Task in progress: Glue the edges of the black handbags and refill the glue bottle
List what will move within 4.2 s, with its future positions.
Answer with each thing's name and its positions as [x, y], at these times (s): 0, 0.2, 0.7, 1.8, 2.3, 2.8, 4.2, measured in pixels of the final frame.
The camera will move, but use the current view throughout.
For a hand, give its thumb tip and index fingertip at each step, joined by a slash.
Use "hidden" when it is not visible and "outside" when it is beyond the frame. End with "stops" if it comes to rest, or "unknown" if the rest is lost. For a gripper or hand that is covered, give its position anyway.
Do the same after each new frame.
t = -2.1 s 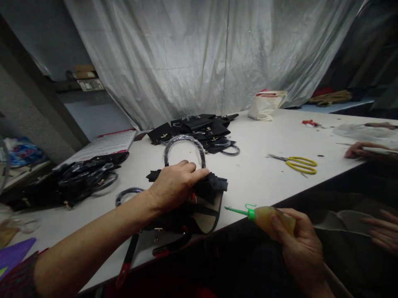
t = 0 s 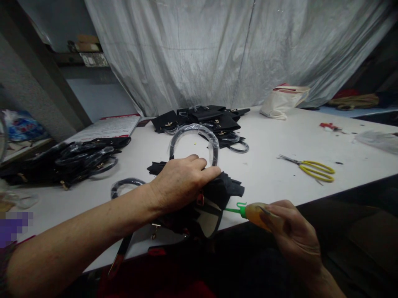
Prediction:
amber glue bottle with green nozzle: [261, 215] [259, 219] [259, 220] [256, 222] [257, 218] [258, 218] [261, 222]
right hand: [262, 217]/[263, 210] [262, 223]/[261, 216] [264, 225]/[262, 216] [263, 226]/[258, 216] [262, 221]/[258, 212] [263, 221]/[261, 211] [263, 225]/[260, 215]

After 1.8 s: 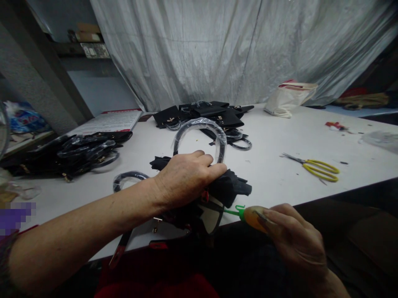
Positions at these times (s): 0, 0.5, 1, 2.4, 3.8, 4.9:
amber glue bottle with green nozzle: [260, 219] [260, 215] [262, 215] [265, 219] [266, 229] [268, 242]
left hand: [207, 174]/[219, 171] [207, 176]/[220, 171] [206, 176]/[220, 171] [209, 173]/[221, 171] [213, 177]/[223, 175] [212, 179]/[223, 178]
right hand: [266, 223]/[262, 213] [265, 218]/[262, 209] [267, 218]/[265, 208] [267, 222]/[264, 212] [266, 228]/[265, 220] [271, 243]/[273, 231]

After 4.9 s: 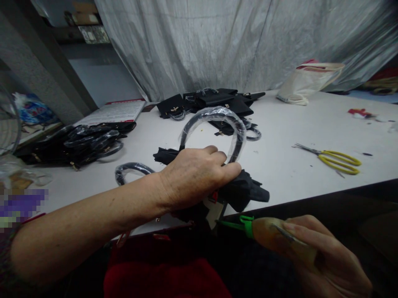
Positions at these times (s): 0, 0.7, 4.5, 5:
black handbag with plastic-wrapped handles: [207, 190] [207, 192] [201, 212] [200, 212]
amber glue bottle with green nozzle: [275, 236] [271, 219] hidden hidden
left hand: [218, 171]/[229, 170] [220, 173]/[230, 172] [212, 200]/[228, 190] [201, 210]/[222, 196]
right hand: [278, 237]/[282, 226] [274, 222]/[275, 211] unknown

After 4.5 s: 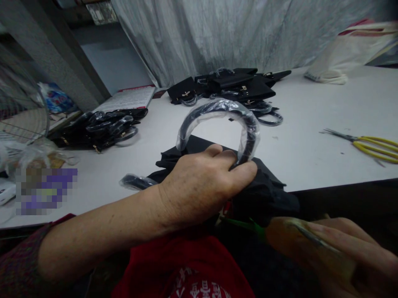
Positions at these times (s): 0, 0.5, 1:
left hand: [230, 177]/[247, 168] [218, 187]/[240, 175] [210, 184]/[238, 173]

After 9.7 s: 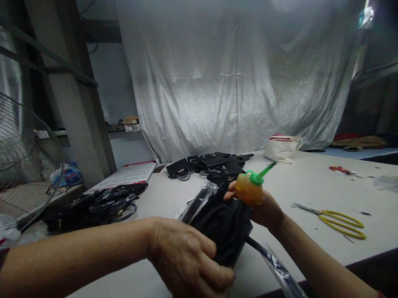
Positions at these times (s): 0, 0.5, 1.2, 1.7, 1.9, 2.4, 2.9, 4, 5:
black handbag with plastic-wrapped handles: [215, 236] [205, 245] [181, 221] [178, 238] [175, 244] [173, 248] [175, 248] [174, 244] [164, 266]
amber glue bottle with green nozzle: [249, 189] [235, 183] [223, 192] [216, 198] [208, 201] [200, 195] [207, 192] [206, 196] [204, 201]
left hand: outside/[203, 291] [189, 246]/[193, 274] [174, 190]/[183, 192] [192, 196]/[180, 203] [202, 209]/[182, 204] [199, 219]/[177, 200] [186, 271]/[183, 237] [186, 259]/[177, 267] outside
right hand: [242, 189]/[230, 188] [231, 178]/[228, 178] unknown

